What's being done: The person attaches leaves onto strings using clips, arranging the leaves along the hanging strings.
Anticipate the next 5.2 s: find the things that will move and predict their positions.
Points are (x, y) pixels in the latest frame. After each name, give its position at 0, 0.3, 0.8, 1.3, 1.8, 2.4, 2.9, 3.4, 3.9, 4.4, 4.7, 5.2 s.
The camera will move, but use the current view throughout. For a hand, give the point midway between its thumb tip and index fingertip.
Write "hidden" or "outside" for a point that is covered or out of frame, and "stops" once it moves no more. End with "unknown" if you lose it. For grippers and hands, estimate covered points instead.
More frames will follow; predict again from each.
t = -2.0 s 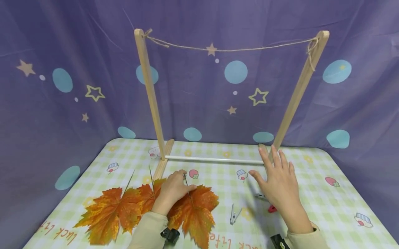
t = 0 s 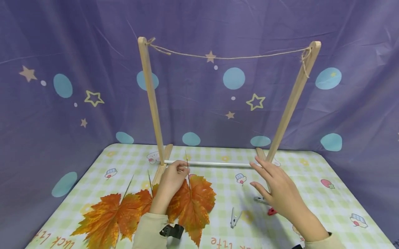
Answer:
orange maple leaf: (192, 203) (192, 202) (192, 201) (192, 201) (192, 201) (193, 201) (193, 198) (195, 192) (193, 176) (190, 166) (187, 158) (186, 144)
left hand: (185, 167) (185, 165) (186, 165) (186, 164) (186, 165) (186, 165) (187, 162) (189, 156) (188, 146) (187, 134) (185, 127) (181, 114)
right hand: (246, 173) (242, 184) (239, 200) (234, 211) (231, 215) stops

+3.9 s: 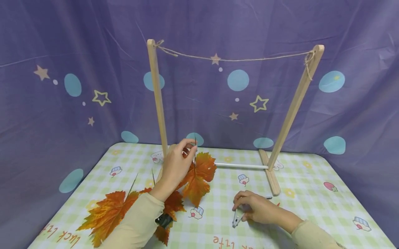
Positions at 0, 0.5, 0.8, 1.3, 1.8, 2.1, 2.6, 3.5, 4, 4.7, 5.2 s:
orange maple leaf: (197, 175) (194, 164) (192, 157) (191, 143) (183, 128) (184, 124) (184, 121) stops
pale grey clothespin: (237, 218) (237, 218) (237, 218) (237, 218) (237, 217) (236, 218) (234, 211) (229, 177) (222, 154) (212, 124) (205, 103)
left hand: (193, 145) (192, 134) (190, 127) (186, 114) (178, 99) (176, 94) stops

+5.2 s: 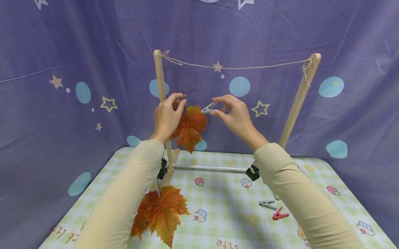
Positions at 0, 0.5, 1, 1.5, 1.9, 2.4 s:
pale grey clothespin: (208, 109) (201, 89) (195, 73) (191, 62) (190, 60) (190, 65)
right hand: (207, 106) (199, 88) (194, 73) (190, 61) (188, 58) (187, 62)

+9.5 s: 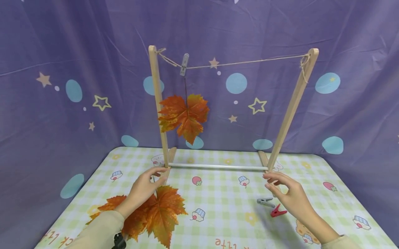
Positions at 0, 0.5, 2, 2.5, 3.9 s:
orange maple leaf: (160, 210) (160, 210) (158, 209) (158, 205) (158, 189)
left hand: (162, 173) (153, 175) (151, 176) (151, 170) (150, 155)
right hand: (260, 180) (261, 182) (262, 185) (264, 186) (264, 197)

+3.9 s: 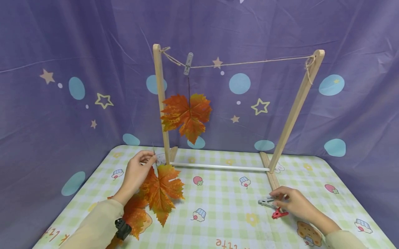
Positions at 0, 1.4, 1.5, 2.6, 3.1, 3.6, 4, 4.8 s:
orange maple leaf: (161, 189) (168, 186) (170, 185) (198, 173) (207, 164) (215, 159) (224, 148) (226, 135)
left hand: (152, 154) (158, 152) (160, 151) (190, 141) (201, 132) (211, 126) (221, 119) (227, 103)

